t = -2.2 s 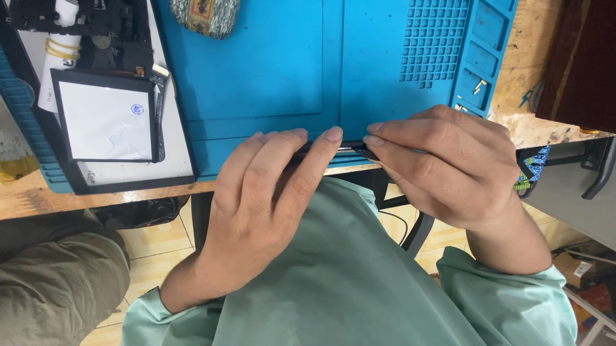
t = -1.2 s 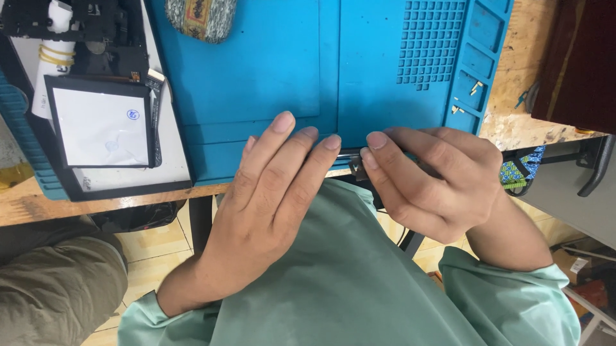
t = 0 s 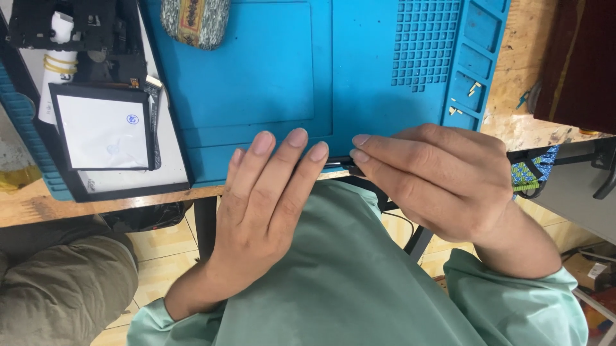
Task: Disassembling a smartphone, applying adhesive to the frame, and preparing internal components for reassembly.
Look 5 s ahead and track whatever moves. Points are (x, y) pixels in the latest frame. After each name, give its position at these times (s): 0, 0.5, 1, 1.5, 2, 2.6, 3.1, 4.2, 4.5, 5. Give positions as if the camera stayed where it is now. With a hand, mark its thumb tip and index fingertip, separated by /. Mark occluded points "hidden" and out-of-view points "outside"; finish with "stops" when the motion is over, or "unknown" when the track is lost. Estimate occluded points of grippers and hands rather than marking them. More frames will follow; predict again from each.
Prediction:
black smartphone: (341, 162) (337, 166) (337, 167) (337, 167) (334, 156) (329, 158) (334, 156) (318, 117) stops
flat black pry tool: (354, 170) (354, 175) (356, 178) (353, 182) (351, 169) (352, 163) (355, 158) (333, 93) stops
left hand: (294, 162)/(318, 148) (298, 180)/(313, 188) (294, 179)/(325, 190) (286, 184)/(320, 188) (299, 170)/(297, 197) (296, 171)/(292, 203) (299, 171)/(295, 199) (293, 162)/(284, 172) stops
right hand: (367, 168)/(359, 156) (372, 173)/(360, 163) (375, 172)/(363, 166) (371, 170)/(365, 171) (365, 151)/(363, 159) (361, 144)/(362, 152) (359, 155)/(355, 149) (348, 87)/(337, 83) (346, 86)/(338, 86) (342, 85)/(338, 83)

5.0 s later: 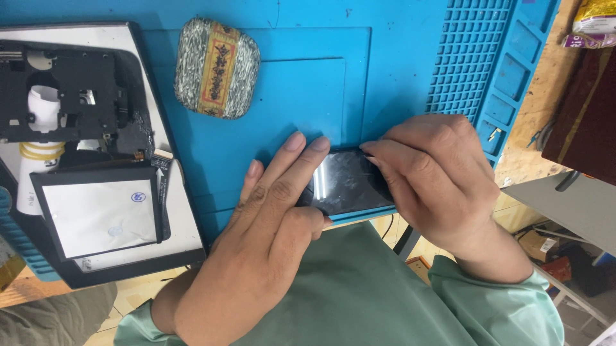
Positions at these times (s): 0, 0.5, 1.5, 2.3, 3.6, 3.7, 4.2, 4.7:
black smartphone: (346, 181) (344, 180) (360, 196) (383, 197) (377, 234) (372, 229) (373, 224) (371, 207)
flat black pry tool: (367, 156) (365, 154) hidden hidden (390, 226) (388, 222) (395, 236) (393, 199)
left hand: (320, 225)/(314, 239) (324, 224)/(314, 237) (347, 229)/(342, 195) (377, 157)/(374, 159) (341, 241)/(375, 216) (342, 237)/(374, 213) (339, 223)/(365, 207) (347, 218)/(361, 173)
right hand: (378, 152)/(371, 146) (372, 149)/(367, 144) (387, 155)/(390, 151) (399, 168)/(393, 154) (409, 223)/(405, 211) (404, 215)/(405, 211) (403, 222)/(405, 218) (409, 192)/(409, 192)

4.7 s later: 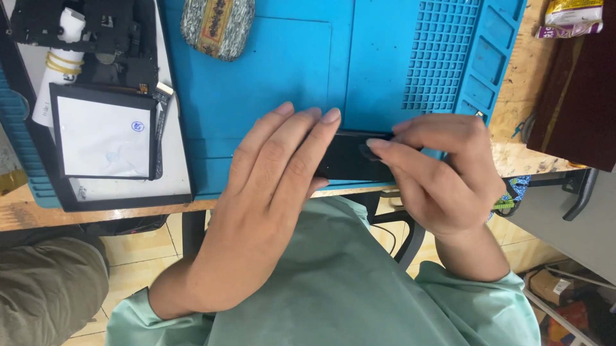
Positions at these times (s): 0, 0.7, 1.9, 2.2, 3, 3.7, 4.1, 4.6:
flat black pry tool: (369, 152) (364, 141) (366, 137) (366, 135) (361, 133) (362, 137) (365, 137) (371, 152)
left hand: (324, 168)/(336, 118) (323, 162)/(332, 116) (319, 143)/(330, 112) (320, 142)/(331, 111) (313, 141)/(327, 110) (307, 144)/(332, 119) (308, 150)/(335, 123) (322, 167)/(345, 160)
right hand: (383, 146)/(382, 144) (376, 138)/(378, 131) (380, 133)/(378, 130) (379, 132)/(378, 129) (366, 131)/(369, 126) (369, 134)/(373, 133) (372, 136)/(375, 134) (383, 149)/(381, 144)

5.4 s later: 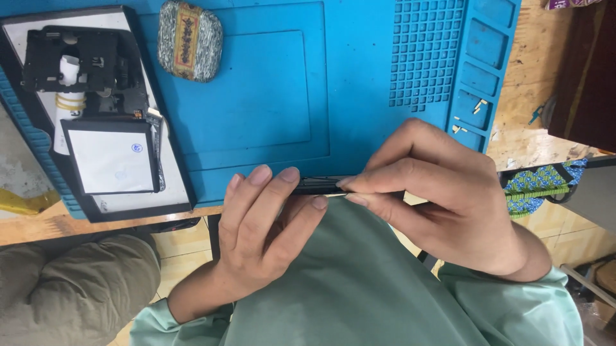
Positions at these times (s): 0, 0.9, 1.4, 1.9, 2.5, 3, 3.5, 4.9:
black smartphone: (322, 185) (346, 190) (338, 212) (331, 204) (338, 213) (331, 209) (333, 214) (324, 211)
flat black pry tool: (344, 189) (433, 124) outside outside outside stops
thin translucent plastic pick: hidden hidden outside outside outside outside hidden (326, 201)
left hand: (307, 197)/(316, 202) (365, 211)/(312, 199) (365, 228)/(315, 223) (358, 212)/(302, 213) (361, 224)/(305, 222) (366, 217)/(303, 211) (376, 227)/(305, 211) (301, 217)/(241, 195)
right hand: (353, 197)/(348, 184) (444, 129)/(446, 120) outside outside outside outside (489, 4)/outside (325, 199)/(343, 207)

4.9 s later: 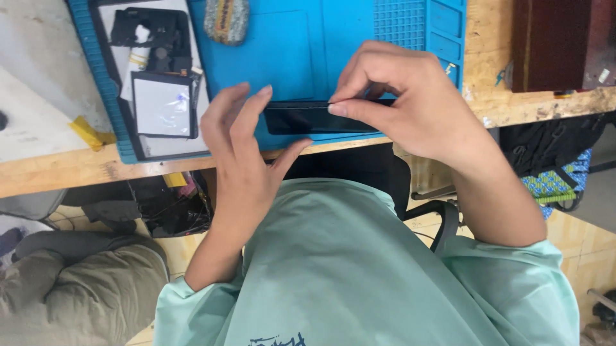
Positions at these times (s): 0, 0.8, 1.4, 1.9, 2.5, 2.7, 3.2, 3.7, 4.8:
black smartphone: (329, 117) (300, 122) (330, 127) (351, 121) (371, 126) (371, 120) (366, 112) (360, 110) (358, 103)
thin translucent plastic pick: (330, 103) (285, 109) (354, 123) (397, 134) (411, 142) (407, 139) (396, 122) (386, 109) (392, 86)
left hand: (311, 137)/(266, 95) (299, 134)/(268, 94) (380, 147)/(269, 76) (374, 135)/(325, 133) (385, 136)/(347, 107) (389, 134)/(355, 103) (392, 132)/(363, 106) (391, 129)/(358, 99) (394, 120)/(356, 81)
right hand: (329, 105)/(343, 108) (287, 112)/(295, 111) (354, 121)/(370, 126) (389, 139)/(417, 141) (414, 145)/(426, 142) (415, 140)/(422, 136) (407, 118)/(418, 123) (396, 106)/(407, 110) (404, 87)/(414, 87)

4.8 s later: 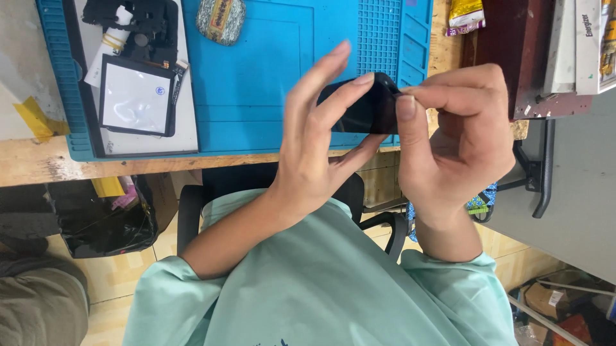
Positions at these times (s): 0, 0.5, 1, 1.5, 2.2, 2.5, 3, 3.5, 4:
black smartphone: (358, 108) (369, 116) (375, 114) (390, 119) (381, 115) (377, 118) (372, 119) (354, 114) (347, 109)
thin translucent plastic pick: (398, 93) (405, 115) (414, 102) (415, 94) (395, 85) (388, 89) (367, 94) hidden hidden
left hand: (384, 127)/(363, 87) (386, 138)/(368, 93) (390, 135)/(376, 94) (392, 130)/(388, 100) (399, 138)/(371, 154) (398, 138)/(374, 151) (394, 140)/(376, 153) (376, 138)/(339, 128) (369, 116)/(335, 78)
right hand: (408, 95)/(415, 96) (412, 114)/(421, 118) (420, 103)/(428, 107) (418, 88)/(426, 94) (402, 75)/(416, 87) (395, 82)/(408, 92) (378, 86)/(383, 89) (347, 96)/(341, 83) (348, 92)/(352, 87)

